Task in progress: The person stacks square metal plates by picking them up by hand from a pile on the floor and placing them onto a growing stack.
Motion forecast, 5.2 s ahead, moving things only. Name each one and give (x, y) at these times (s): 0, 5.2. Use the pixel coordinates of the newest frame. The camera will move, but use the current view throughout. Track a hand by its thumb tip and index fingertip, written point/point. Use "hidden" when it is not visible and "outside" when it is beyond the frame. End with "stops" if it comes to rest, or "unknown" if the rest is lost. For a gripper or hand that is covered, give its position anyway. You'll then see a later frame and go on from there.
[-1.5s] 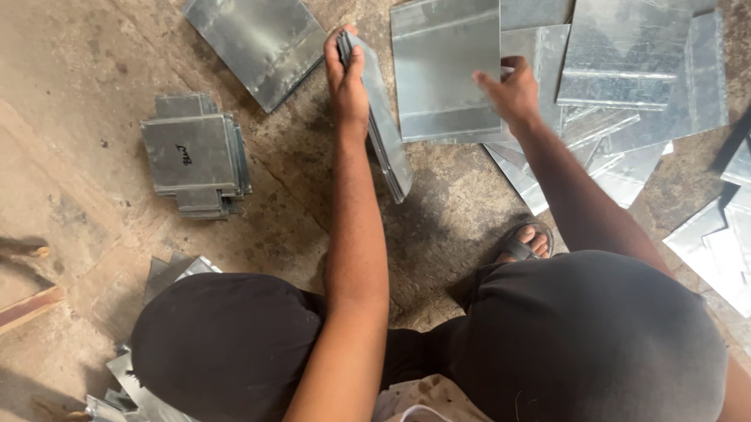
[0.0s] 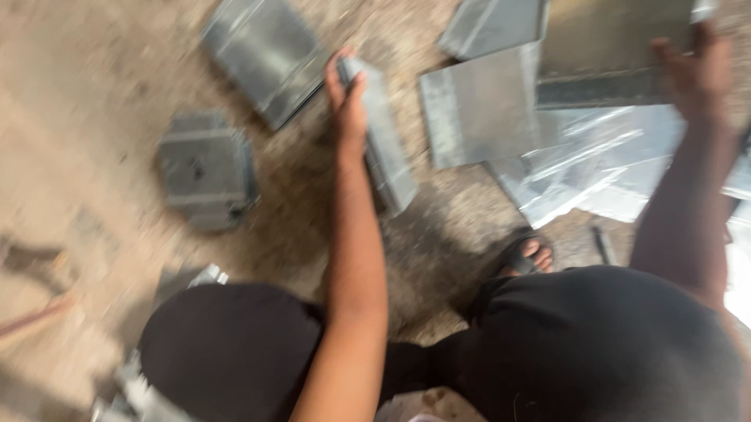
first bundle of square metal plates: (383, 135) (249, 51)
right hand: (670, 17)/(671, 11) (347, 100)/(335, 33)

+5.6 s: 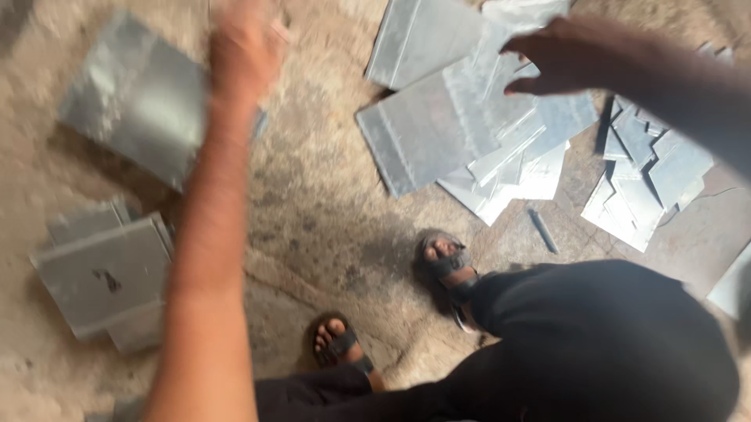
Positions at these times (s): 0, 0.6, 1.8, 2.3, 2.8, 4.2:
second bundle of square metal plates: (422, 131) (418, 136) (357, 109) (354, 106) hidden (367, 126)
square metal plate: (422, 41) (422, 41) (413, 55) (403, 112) (389, 68) hidden
right hand: (503, 94)/(498, 53) (455, 108)/(460, 105) (434, 62)/outside (430, 112)/(441, 78) (411, 81)/(427, 33) (428, 100)/(413, 86)

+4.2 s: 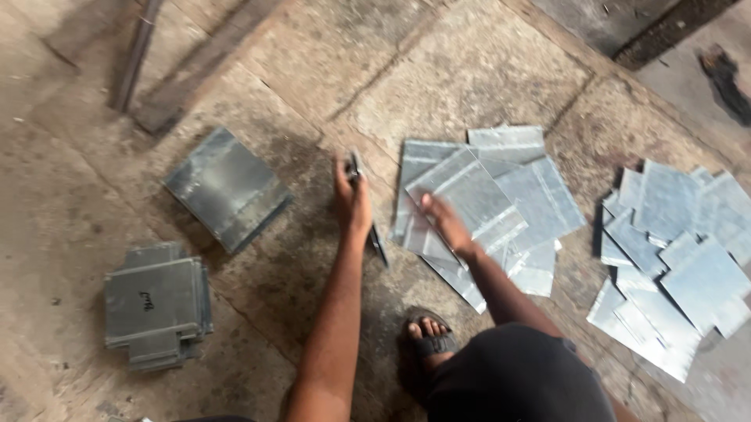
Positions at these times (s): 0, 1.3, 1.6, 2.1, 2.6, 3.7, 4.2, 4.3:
second bundle of square metal plates: (368, 211) (377, 228) (373, 233) stops
square metal plate: hidden (464, 227) (449, 225) (439, 236) (394, 228) hidden hidden hidden
square metal plate: (425, 166) (425, 166) (425, 166) (425, 166) (425, 166) (399, 208) hidden hidden
square metal plate: hidden hidden hidden hidden (453, 211) (453, 211) (441, 225) (444, 235)
left hand: (361, 174)/(337, 150) (373, 181)/(358, 163) stops
right hand: (428, 199)/(420, 189) (419, 223)/(414, 219) (463, 230)/(485, 181) (466, 226)/(471, 223) (426, 217)/(415, 224) (417, 246)/(422, 229) (461, 235)/(487, 204) (462, 245)/(478, 233)

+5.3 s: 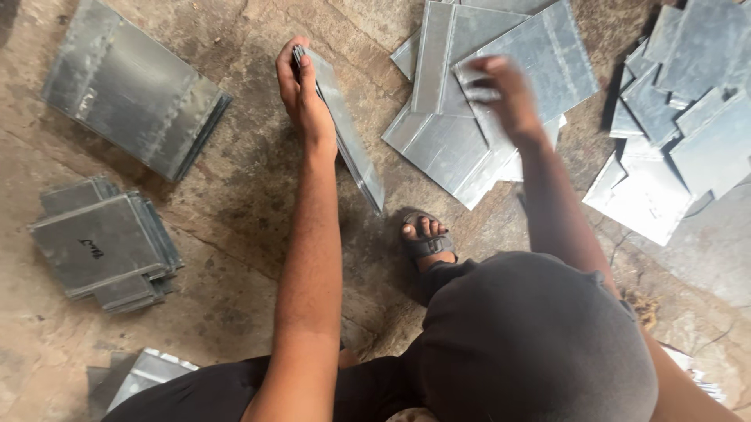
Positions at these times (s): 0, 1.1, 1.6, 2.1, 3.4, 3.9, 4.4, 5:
square metal plate: (530, 68) (419, 81) hidden hidden hidden hidden hidden hidden
square metal plate: (444, 147) (444, 147) (444, 147) (444, 147) (440, 132) (406, 109) hidden hidden
square metal plate: hidden (516, 115) (516, 115) (516, 115) (516, 115) (516, 115) (516, 115) (441, 103)
left hand: (301, 51)/(296, 29) (306, 59)/(301, 37) (319, 59)/(306, 39) (312, 59)/(303, 37) (311, 57)/(305, 37) (309, 60)/(302, 38) (319, 58)/(304, 39) (316, 61)/(302, 43)
right hand: (496, 70)/(477, 73) (449, 91)/(458, 51) (464, 65)/(456, 57) (479, 65)/outside (467, 138)/(497, 105) (432, 97)/(439, 81) (481, 82)/(489, 68) (485, 103)/(500, 64)

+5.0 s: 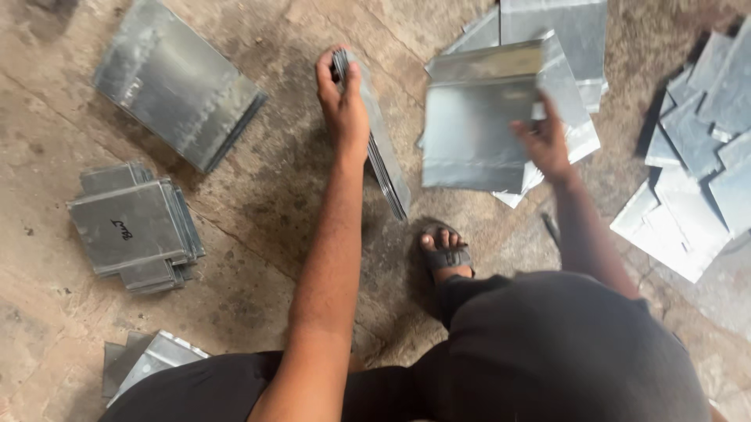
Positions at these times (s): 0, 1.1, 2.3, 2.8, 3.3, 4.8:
square metal plate: (566, 96) (566, 96) (566, 96) (472, 117) (410, 132) hidden
square metal plate: (563, 26) (563, 26) (563, 26) (563, 26) (563, 26) (539, 68)
right hand: (516, 119)/(535, 81) (494, 141)/(493, 125) (522, 86)/(588, 46) (505, 121)/(517, 88) (415, 151)/(424, 116) (562, 46)/(584, 13)

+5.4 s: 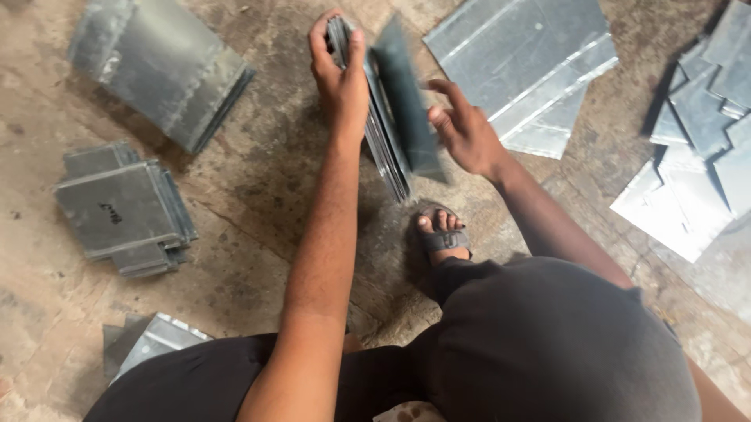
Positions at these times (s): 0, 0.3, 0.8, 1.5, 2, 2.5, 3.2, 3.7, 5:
square metal plate: (507, 64) (507, 64) (453, 85) hidden hidden hidden hidden hidden hidden
square metal plate: hidden hidden (561, 44) (538, 49) (517, 70) (415, 101) hidden hidden hidden
square metal plate: (542, 131) (542, 131) (542, 131) (542, 131) (542, 131) (542, 131) (515, 80) hidden hidden
left hand: (355, 35)/(337, 12) (356, 27)/(335, 5) (354, 32)/(335, 8) (354, 30)/(328, 9) (353, 37)/(322, 12) (356, 33)/(333, 10) (363, 33)/(333, 12) (355, 31)/(341, 14) (374, 50)/(342, 18)
right hand: (438, 114)/(435, 88) (519, 55)/(581, 3) (487, 90)/(490, 82) (551, 27)/outside (536, 56)/(550, 31) (439, 89)/(439, 94) (540, 74)/(570, 38) (410, 100)/(402, 85) (416, 158)/(384, 183)

